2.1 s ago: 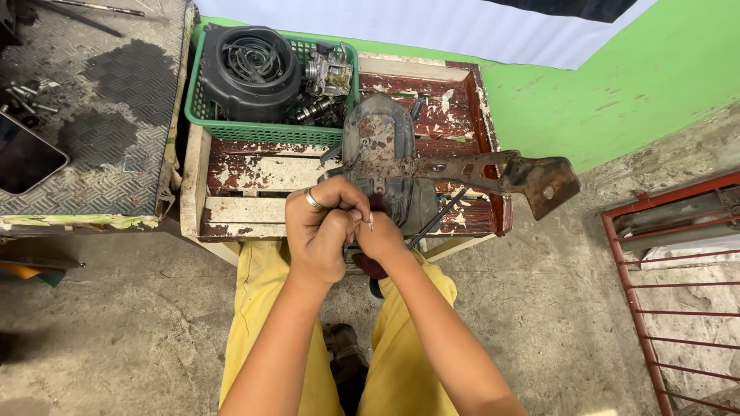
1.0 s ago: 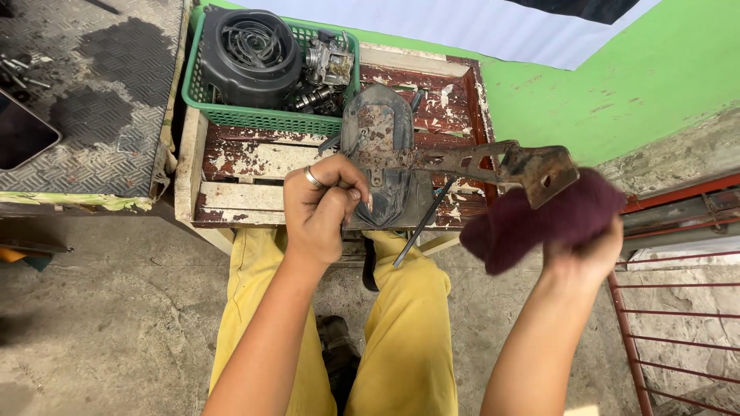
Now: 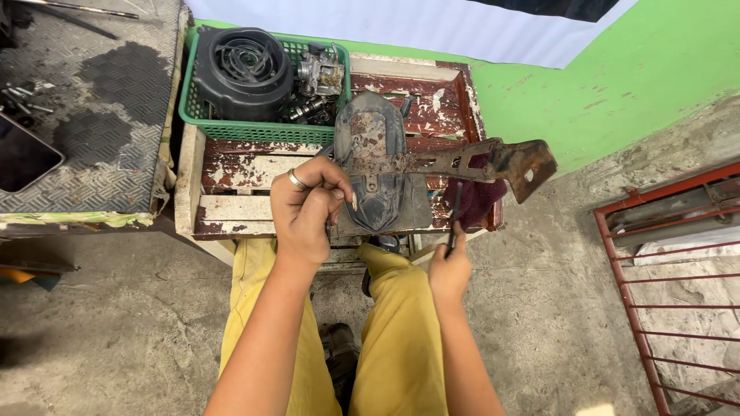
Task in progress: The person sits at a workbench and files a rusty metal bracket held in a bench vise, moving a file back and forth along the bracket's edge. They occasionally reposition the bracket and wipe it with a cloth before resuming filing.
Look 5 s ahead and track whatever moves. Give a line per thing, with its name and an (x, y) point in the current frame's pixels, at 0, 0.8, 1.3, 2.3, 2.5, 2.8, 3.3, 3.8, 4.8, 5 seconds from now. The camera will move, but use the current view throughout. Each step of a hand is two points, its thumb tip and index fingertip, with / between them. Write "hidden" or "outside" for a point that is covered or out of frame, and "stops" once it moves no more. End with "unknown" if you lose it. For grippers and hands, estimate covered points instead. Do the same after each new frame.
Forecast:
rusty metal bracket with black plastic mudguard: (375, 164) (378, 171) (378, 170) (376, 167) (378, 169) (377, 170) (374, 171) (360, 176) stops
long dark metal file: (453, 224) (487, 250) (480, 251) (479, 287) (487, 287) (473, 290) (453, 318) (320, 402) (374, 362) (375, 318)
left hand: (341, 192)/(349, 202) (340, 192)/(348, 201) (338, 191)/(346, 198) (335, 186)/(343, 193) (334, 185)/(343, 191) (332, 187)/(340, 193) stops
right hand: (440, 248)/(452, 227) (477, 259)/(481, 245) (452, 276)/(467, 246) (466, 279)/(464, 260) (476, 266)/(462, 254) (463, 280)/(447, 276) (445, 313)/(430, 333) (371, 356)/(373, 377) (416, 310)/(412, 294) (410, 289)/(408, 271)

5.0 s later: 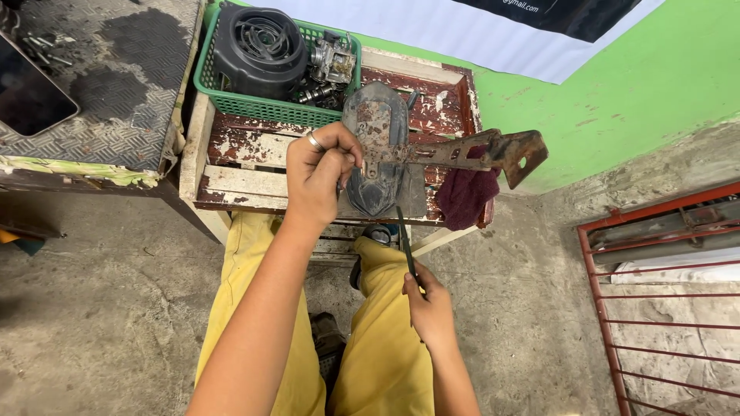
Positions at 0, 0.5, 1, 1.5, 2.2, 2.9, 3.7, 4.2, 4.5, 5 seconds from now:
rusty metal bracket with black plastic mudguard: (379, 151) (372, 146) (364, 145) (365, 146) (362, 146) (368, 147) (368, 145) (368, 145) (369, 149) (385, 136)
long dark metal file: (409, 254) (392, 235) (394, 228) (400, 227) (396, 228) (398, 241) (390, 239) (391, 236) stops
left hand: (347, 158)/(358, 167) (352, 156)/(359, 165) (349, 155)/(356, 165) (349, 153)/(358, 165) (346, 156)/(353, 167) (349, 157)/(356, 167) (349, 159)/(355, 169) (350, 160)/(357, 169) (350, 165)/(357, 174) (352, 175)/(362, 184)
right hand: (409, 275)/(408, 259) (389, 248)/(390, 228) (394, 251)/(392, 234) (402, 249)/(401, 234) (401, 246)/(396, 231) (405, 250)/(396, 233) (390, 248)/(394, 230) stops

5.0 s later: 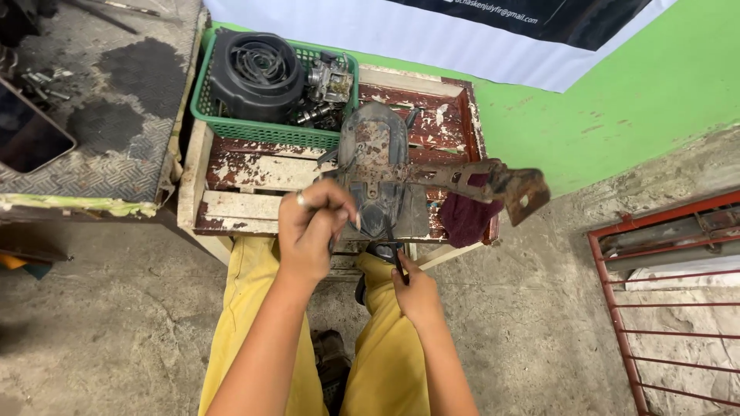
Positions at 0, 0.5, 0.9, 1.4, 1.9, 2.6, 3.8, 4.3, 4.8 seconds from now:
rusty metal bracket with black plastic mudguard: (376, 172) (386, 156) (388, 154) (388, 177) (394, 182) (404, 174) (400, 185) stops
long dark metal file: (397, 259) (369, 201) (366, 193) (369, 199) (362, 196) (352, 182) (353, 185) (355, 189) (361, 180)
left hand: (344, 213)/(354, 220) (343, 227)/(350, 232) (345, 238)/(355, 244) (296, 282)/(307, 288) (309, 208)/(316, 215) (309, 194)/(312, 201) (320, 195)/(325, 202) stops
right hand: (394, 272)/(396, 253) (363, 217)/(362, 202) (374, 211)/(369, 199) (374, 218)/(369, 203) (375, 212)/(371, 201) (360, 202)/(364, 204) (361, 208)/(360, 213) (361, 212)/(361, 206) (367, 211)/(363, 187)

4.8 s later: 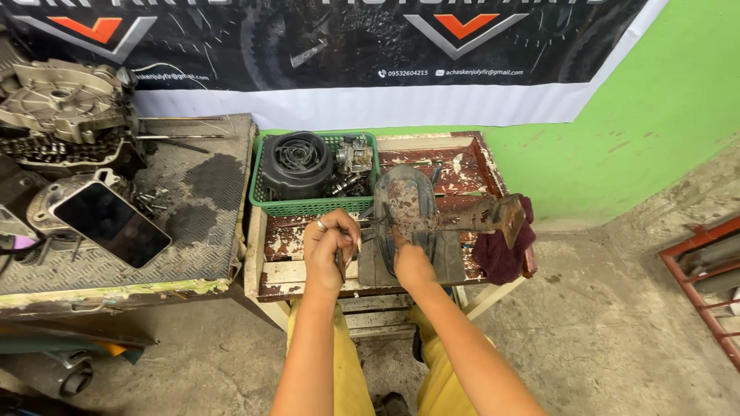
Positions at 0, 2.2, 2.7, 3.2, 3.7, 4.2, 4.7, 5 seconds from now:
rusty metal bracket with black plastic mudguard: (408, 218) (414, 214) (404, 211) (410, 220) (411, 219) (411, 217) (428, 219) (386, 213)
right hand: (401, 253)/(396, 234) (405, 254)/(399, 255) (396, 245)/(393, 217) (404, 250)/(398, 225) (406, 251)/(399, 224) (403, 251)/(399, 226) (402, 252)/(402, 236) (395, 240)/(394, 225)

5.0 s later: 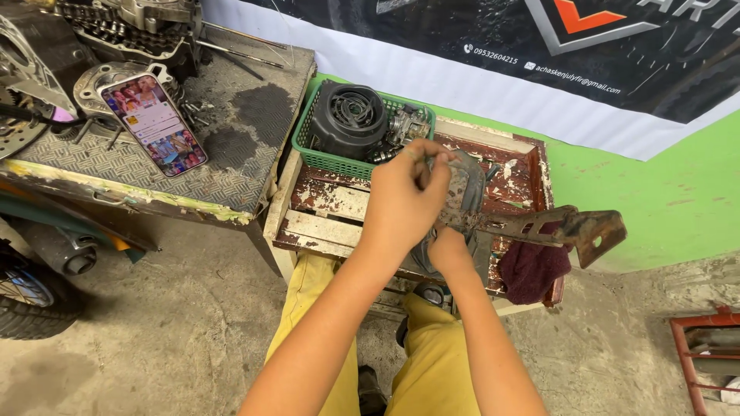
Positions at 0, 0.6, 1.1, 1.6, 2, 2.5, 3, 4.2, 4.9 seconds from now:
rusty metal bracket with black plastic mudguard: (456, 217) (461, 229) (463, 232) (462, 237) (462, 247) (455, 249) (442, 244) (448, 241) (449, 244)
long dark metal file: (432, 235) (440, 269) (443, 295) (444, 288) (444, 282) (445, 274) (444, 273) (437, 282) (439, 287)
left hand: (442, 165)/(452, 164) (460, 189)/(467, 177) (414, 200)/(426, 212) (476, 268)/(482, 275) (462, 301)/(469, 309) (434, 375)/(430, 374) (439, 355)/(435, 359) (412, 332)/(408, 339) (432, 296)/(438, 309)
right hand: (430, 237)/(431, 221) (434, 267)/(436, 251) (440, 322)/(444, 290) (443, 328)/(445, 333) (432, 332)/(452, 329) (445, 322)/(448, 281) (442, 305)/(446, 276) (449, 339)/(443, 286) (439, 322)/(438, 290)

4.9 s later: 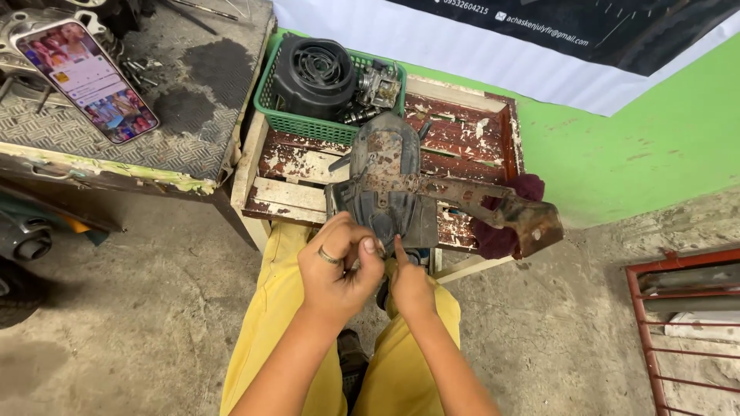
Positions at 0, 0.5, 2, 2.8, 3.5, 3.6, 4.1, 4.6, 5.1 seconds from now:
rusty metal bracket with black plastic mudguard: (386, 183) (376, 192) (392, 174) (398, 181) (397, 172) stops
long dark metal file: (397, 235) (394, 241) hidden (402, 230) (396, 224) (398, 217) (395, 223) (394, 221) (395, 215)
left hand: (371, 234)/(378, 247) (365, 206)/(372, 222) (414, 181)/(412, 189) (364, 183)/(371, 199) (363, 180)/(373, 198) (368, 182)/(376, 198) (362, 181)/(370, 198) stops
right hand: (397, 268)/(396, 238) (394, 275)/(396, 247) (399, 259)/(402, 249) (404, 271)/(403, 235) (400, 270)/(400, 230) (400, 261)/(401, 223) (396, 266)/(398, 227) (392, 268)/(395, 229) (397, 260)/(397, 223)

